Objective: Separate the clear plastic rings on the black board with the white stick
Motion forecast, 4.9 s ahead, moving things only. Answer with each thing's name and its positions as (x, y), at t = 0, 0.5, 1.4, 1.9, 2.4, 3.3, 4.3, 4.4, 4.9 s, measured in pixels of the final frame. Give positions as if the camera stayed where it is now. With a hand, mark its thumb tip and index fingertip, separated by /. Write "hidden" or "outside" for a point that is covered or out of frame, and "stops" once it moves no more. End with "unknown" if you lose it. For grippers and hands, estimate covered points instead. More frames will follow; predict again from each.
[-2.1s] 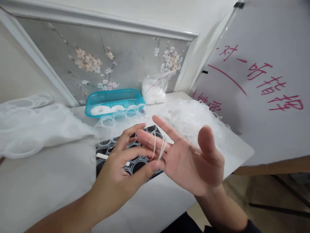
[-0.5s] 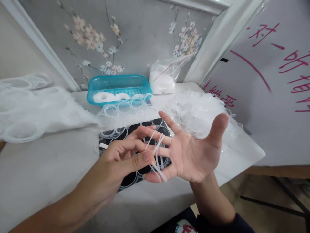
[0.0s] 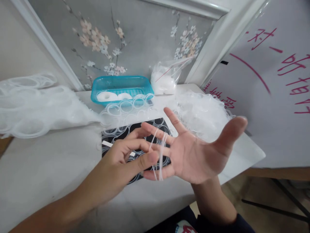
white stick: (109, 145) (109, 145) (109, 145) (115, 149) (160, 157) (163, 173) hidden hidden (168, 94)
clear plastic sheet of rings: (127, 109) (127, 109) (127, 109) (127, 109) (122, 110) (129, 118) hidden (149, 137) (137, 138)
bunch of clear plastic rings: (159, 155) (151, 134) (125, 98) (122, 97) hidden hidden hidden hidden hidden
left hand: (162, 154)/(158, 166) (153, 130)/(152, 139) (128, 95)/(125, 94) (122, 97)/(123, 95) (137, 108)/(144, 106) (183, 116)/(179, 118) unknown
right hand: (204, 122)/(163, 109) (154, 158)/(151, 129) (153, 158)/(149, 135) (127, 157)/(129, 149) (162, 169)/(166, 169) (141, 170)/(153, 154) unknown

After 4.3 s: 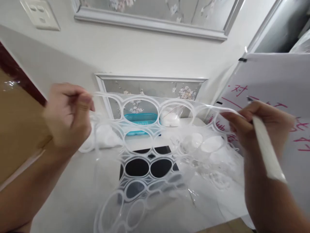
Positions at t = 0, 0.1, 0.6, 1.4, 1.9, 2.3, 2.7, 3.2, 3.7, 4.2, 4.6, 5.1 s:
white stick: (265, 146) (230, 134) (172, 128) (143, 153) (142, 155) (142, 156) (139, 173) (157, 157) (153, 164) (167, 159) (167, 159) (190, 137)
clear plastic sheet of rings: (155, 146) (153, 150) (149, 159) (150, 165) stops
left hand: (77, 94)/(83, 96) (104, 106)/(104, 107) (126, 130)/(126, 133) (132, 183)/(137, 176) (133, 183)/(137, 175) (133, 183)/(137, 176) (133, 184)/(138, 176) (144, 191)/(146, 176) (146, 198)/(147, 176) (155, 192)/(155, 175) (157, 197)/(158, 176) (154, 209)/(158, 178)
right hand: (219, 112)/(245, 127) (198, 112)/(217, 122) (164, 124)/(173, 127) (135, 157)/(136, 160) (135, 165)/(136, 166) (135, 164)/(136, 166) (140, 162)/(136, 164) (148, 165)/(147, 168) (147, 169)/(145, 170) (162, 163)/(160, 165) (160, 164)/(158, 164) (179, 136)/(175, 136)

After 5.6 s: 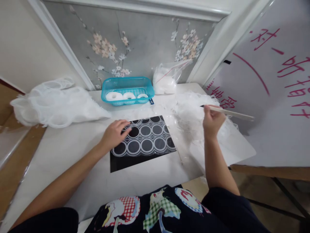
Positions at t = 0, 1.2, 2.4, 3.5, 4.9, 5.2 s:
white stick: (229, 113) (161, 127) (155, 130) (147, 135) (178, 111) (170, 130)
clear plastic sheet of rings: (143, 133) (139, 133) (133, 134) stops
left hand: (131, 128)/(131, 123) (122, 131)/(116, 126) (107, 131)/(110, 129) (139, 163)/(140, 146) (148, 162)/(148, 149) (157, 160)/(157, 145)
right hand: (207, 105)/(203, 106) (152, 131)/(151, 133) (144, 135)/(143, 137) (137, 139)/(134, 141) (166, 115)/(161, 115) (160, 133)/(157, 135)

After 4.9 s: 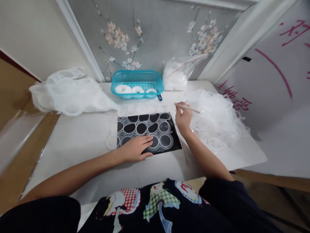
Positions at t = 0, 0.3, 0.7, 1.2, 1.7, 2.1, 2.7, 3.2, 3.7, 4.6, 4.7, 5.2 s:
white stick: (188, 108) (177, 127) (178, 127) (193, 114) (188, 139) (185, 142) (193, 131) (168, 144) (172, 145) (186, 130) (163, 140) (158, 143)
left hand: (153, 156)/(153, 144) (161, 155)/(162, 141) (162, 156)/(164, 141) (160, 161)/(164, 142) (162, 165)/(166, 149) (163, 164)/(166, 149) (165, 166)/(168, 148) (148, 170)/(155, 152) (149, 171)/(156, 152) (146, 176)/(154, 155) (142, 173)/(150, 153) (138, 174)/(144, 153)
right hand: (174, 111)/(169, 111) (166, 129)/(163, 131) (166, 129)/(163, 130) (186, 111)/(179, 111) (173, 141)/(171, 142) (170, 144)/(167, 144) (186, 127)/(181, 127) (154, 148)/(152, 148) (157, 149)/(156, 149) (169, 124)/(165, 124) (150, 140)/(147, 141) (144, 149)/(142, 150)

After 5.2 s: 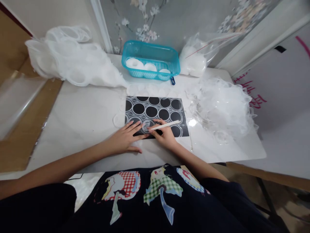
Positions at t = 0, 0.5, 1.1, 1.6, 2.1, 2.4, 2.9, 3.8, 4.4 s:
white stick: (165, 126) (165, 129) (175, 107) (153, 121) (152, 123) (152, 124) (172, 90) (135, 112) (137, 116)
right hand: (150, 130)/(147, 131) (149, 132)/(147, 132) (166, 108)/(162, 110) (138, 129)/(136, 130) (137, 130)/(135, 130) (137, 130)/(136, 130) (153, 89)/(148, 91) (126, 125)/(125, 126) (127, 125)/(125, 127)

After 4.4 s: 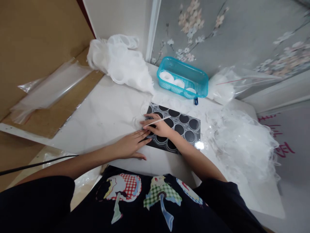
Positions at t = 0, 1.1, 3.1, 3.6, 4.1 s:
white stick: (156, 122) (157, 119) hidden hidden (193, 106)
left hand: (146, 159)/(150, 139) (146, 160)/(151, 139) (179, 146)/(178, 144) (181, 150)/(177, 146) unknown

